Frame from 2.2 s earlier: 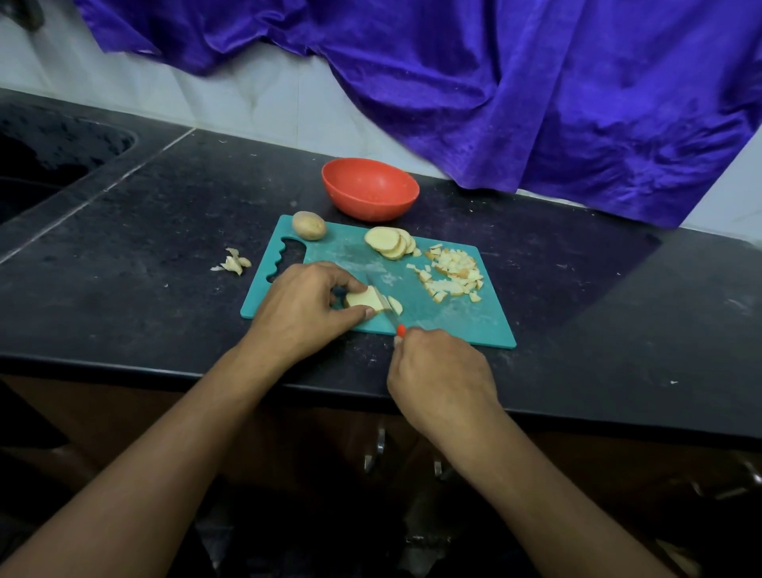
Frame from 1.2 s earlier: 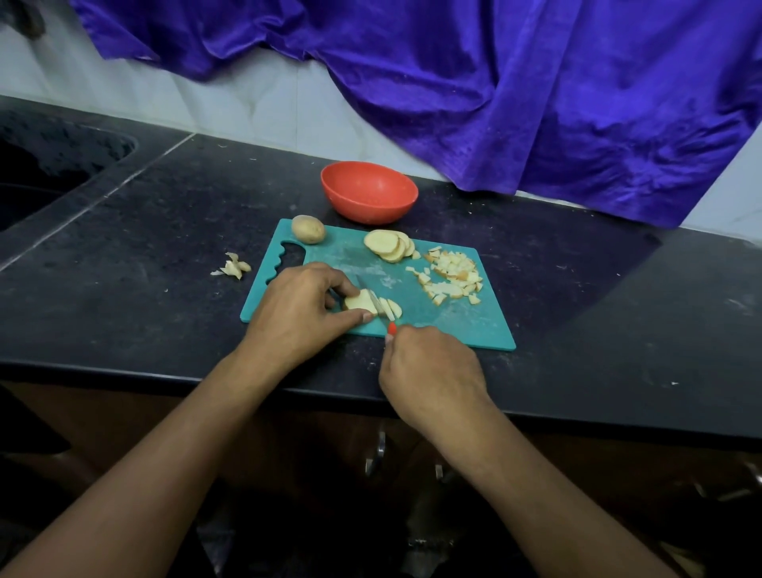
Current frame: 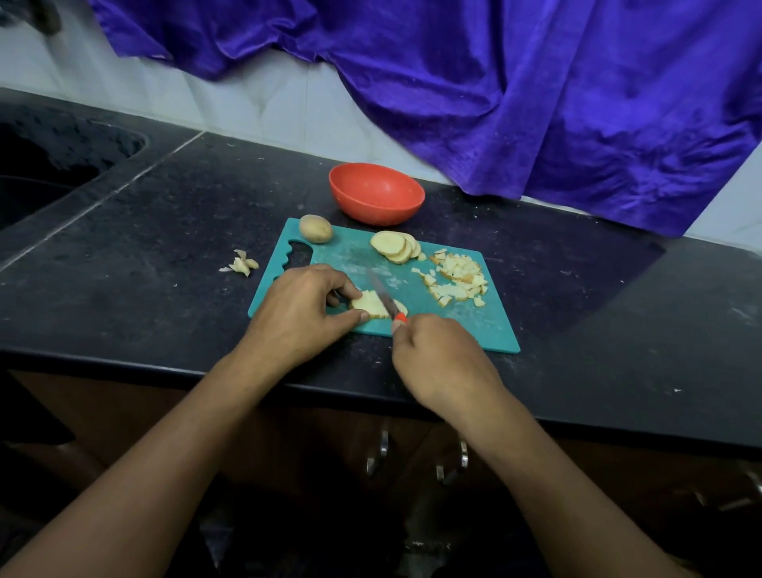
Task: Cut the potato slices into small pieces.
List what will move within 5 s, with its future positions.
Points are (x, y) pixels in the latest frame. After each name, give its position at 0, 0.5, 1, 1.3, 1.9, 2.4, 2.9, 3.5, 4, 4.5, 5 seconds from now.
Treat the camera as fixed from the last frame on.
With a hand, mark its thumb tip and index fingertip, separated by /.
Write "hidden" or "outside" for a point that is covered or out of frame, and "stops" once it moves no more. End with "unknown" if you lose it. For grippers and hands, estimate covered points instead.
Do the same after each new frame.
small knife with orange handle: (394, 311) (379, 314) (390, 312) (375, 306) (382, 322) (368, 309) (375, 319) (447, 280) stops
pale potato slice: (375, 305) (379, 305) (376, 309) (372, 304) (380, 307) (379, 304) (381, 307) (380, 307) (381, 305) (386, 304) (397, 305)
left hand: (367, 314)/(359, 296) (364, 315)/(356, 298) (362, 313)/(357, 297) (361, 312)/(356, 300) (361, 311)/(354, 301) (355, 307)/(356, 305) (354, 306)/(354, 306) (391, 322)/(369, 273) (390, 315)/(383, 280) (393, 317)/(397, 286) (400, 317)/(418, 289)
right hand: (391, 317)/(397, 349) (379, 327)/(386, 340) (386, 318)/(394, 346) (373, 315)/(383, 334) (379, 327)/(387, 356) (367, 317)/(379, 339) (372, 325)/(381, 351) (446, 288)/(446, 321) (442, 299)/(446, 327) stops

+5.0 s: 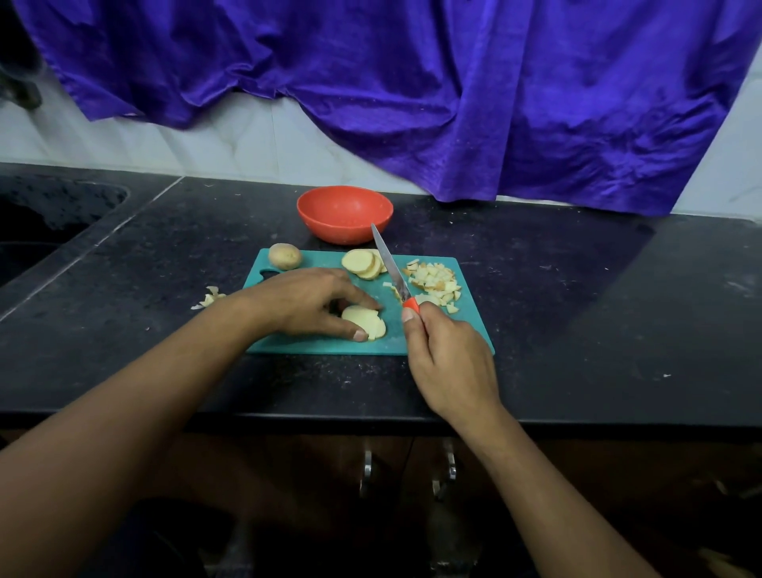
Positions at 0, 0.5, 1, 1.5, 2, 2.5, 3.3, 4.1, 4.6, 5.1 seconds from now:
small knife with orange handle: (406, 297) (406, 295) (406, 296) (405, 297) (404, 301) (377, 325) (368, 317) (379, 348) (391, 302) (361, 304)
pale potato slice: (364, 322) (365, 318) (358, 318) (352, 316) stops
left hand: (367, 334)/(385, 303) (378, 333)/(390, 298) (374, 333)/(382, 329) (363, 338)/(354, 291) (356, 336)/(356, 293) (358, 331)/(348, 293) (358, 332)/(349, 292) (357, 332)/(346, 292) (362, 331)/(343, 293) (356, 330)/(341, 296)
right hand: (406, 309)/(414, 338) (406, 310)/(414, 337) (408, 310)/(415, 337) (406, 310)/(413, 337) (402, 311)/(410, 341) (374, 332)/(386, 356) (363, 339)/(375, 339) (380, 375)/(391, 365) (392, 306)/(405, 334) (369, 306)/(382, 320)

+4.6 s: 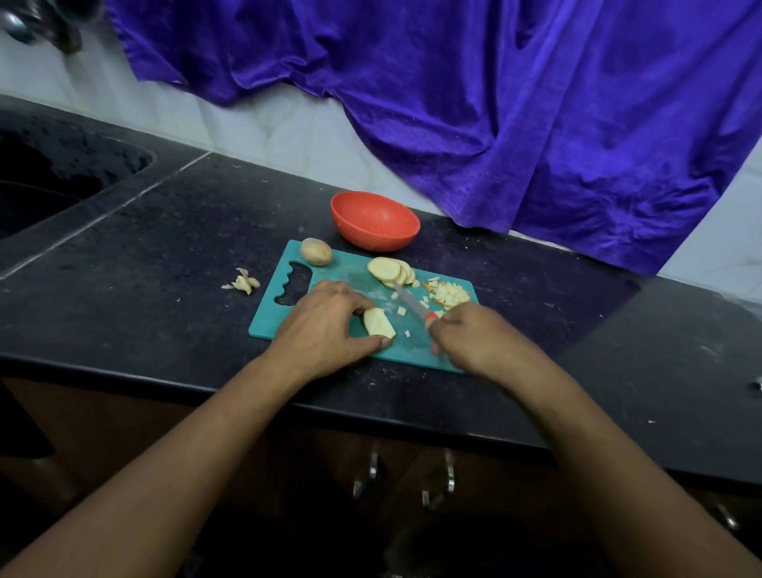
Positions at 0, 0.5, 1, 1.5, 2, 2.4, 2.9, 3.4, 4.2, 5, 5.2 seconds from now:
small knife with orange handle: (426, 315) (401, 312) (406, 356) (418, 316) (392, 318) (399, 355) (419, 322) (389, 322) (402, 350) (414, 341) (412, 346)
left hand: (391, 338)/(374, 298) (385, 335)/(372, 300) (384, 335)/(371, 299) (385, 337)/(370, 300) (382, 337)/(371, 306) (382, 336)/(369, 302) (384, 337)/(369, 298) (380, 335)/(369, 309) (378, 333)/(365, 305) (383, 316)/(379, 291) (378, 309)/(379, 298)
right hand: (428, 319)/(433, 347) (408, 316)/(421, 331) (406, 378)/(417, 380) (422, 324)/(429, 349) (395, 332)/(404, 337) (395, 374)/(408, 378) (421, 328)/(429, 356) (390, 335)/(401, 341) (398, 358)/(407, 388) (416, 348)/(430, 379) (412, 351)/(422, 377)

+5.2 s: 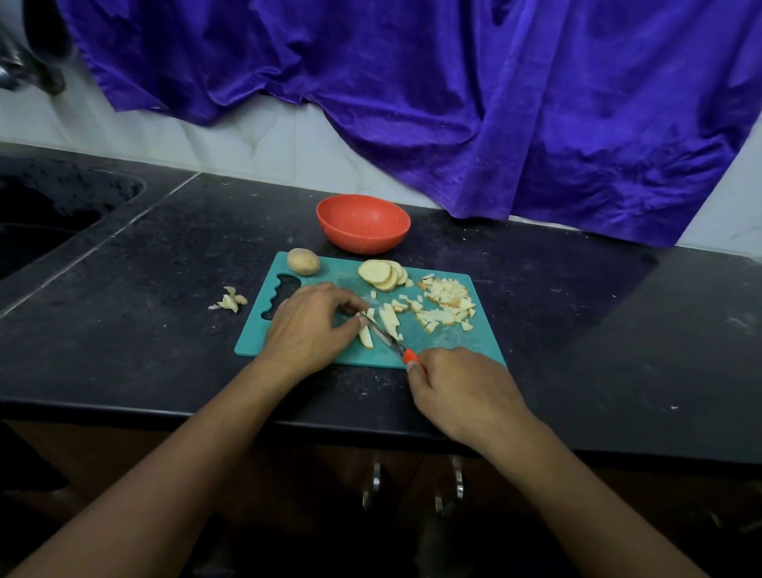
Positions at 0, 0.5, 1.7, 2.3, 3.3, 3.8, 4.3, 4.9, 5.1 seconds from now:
small knife with orange handle: (402, 350) (403, 354) (440, 318) (457, 313) (483, 303) (488, 302) (485, 303) (476, 305) (463, 310)
pale potato slice: (366, 333) (365, 331) (364, 329) (403, 321) hidden hidden hidden hidden hidden
pale potato slice: (374, 271) (374, 271) (374, 271) (374, 271) (376, 272) (376, 273) (374, 276) (348, 316) (344, 317)
left hand: (367, 315)/(367, 304) (360, 311)/(359, 301) (375, 343)/(359, 315) (400, 321)/(396, 308) (419, 300)/(440, 287) (384, 273)/(390, 263) (389, 287)/(391, 264) (332, 327)/(353, 326) (352, 326)/(348, 313)
right hand: (402, 357)/(416, 382) (407, 359)/(422, 391) (442, 330)/(452, 363) (458, 328)/(465, 361) (480, 319)/(480, 353) (485, 316)/(481, 353) (484, 317)/(479, 353) (475, 319)/(472, 354) (463, 325)/(468, 361)

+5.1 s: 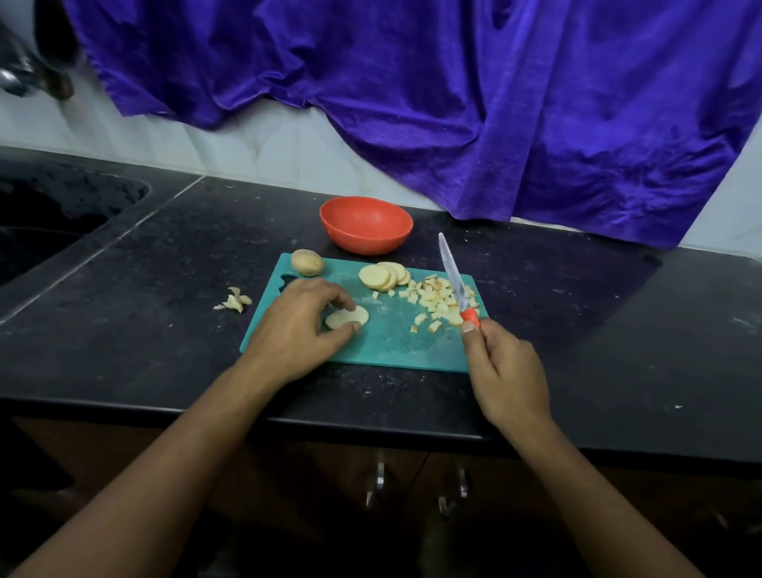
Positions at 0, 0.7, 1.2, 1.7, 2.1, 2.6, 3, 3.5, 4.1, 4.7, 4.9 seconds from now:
small knife with orange handle: (466, 309) (384, 332) (385, 348) (390, 313) (380, 320) (376, 348) (373, 322) (375, 328) (374, 329) (369, 333) (368, 332)
left hand: (356, 325)/(352, 313) (353, 333)/(348, 315) (354, 334)/(349, 317) (355, 337)/(347, 320) (356, 337)/(346, 324) (356, 336)/(344, 323) (350, 336)/(345, 321) (351, 335)/(345, 322) (352, 336)/(345, 325) (346, 335)/(342, 328) (344, 336)/(343, 330)
right hand: (466, 323)/(471, 360) (384, 342)/(397, 353) (383, 373)/(395, 369) (397, 317)/(403, 332) (394, 324)/(379, 319) (381, 380)/(371, 327) (378, 325)/(368, 313) (380, 332)/(369, 317) (380, 332)/(372, 321) (372, 339)/(364, 322) (362, 333)/(358, 322)

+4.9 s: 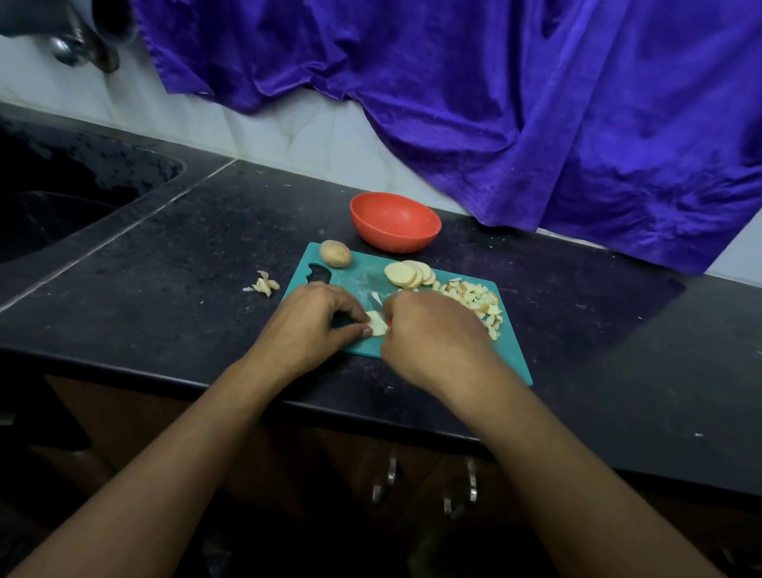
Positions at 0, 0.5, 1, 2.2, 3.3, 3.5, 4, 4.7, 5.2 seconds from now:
small knife with orange handle: (396, 328) (393, 326) (385, 335) (372, 338) (404, 329) (429, 331) (439, 327) (442, 325) (447, 324)
left hand: (369, 329)/(368, 323) (368, 330)/(362, 329) (365, 329)/(363, 327) (357, 328)/(359, 327) (357, 322)/(357, 315) (384, 334)/(369, 297) (389, 335)/(389, 307) (360, 311)/(377, 303) (427, 319)/(385, 289)
right hand: (390, 328)/(386, 317) (396, 331)/(390, 316) (386, 362)/(382, 321) (371, 374)/(370, 322) (405, 334)/(399, 310) (428, 343)/(423, 313) (441, 341)/(442, 309) (444, 341)/(444, 310) (448, 340)/(450, 309)

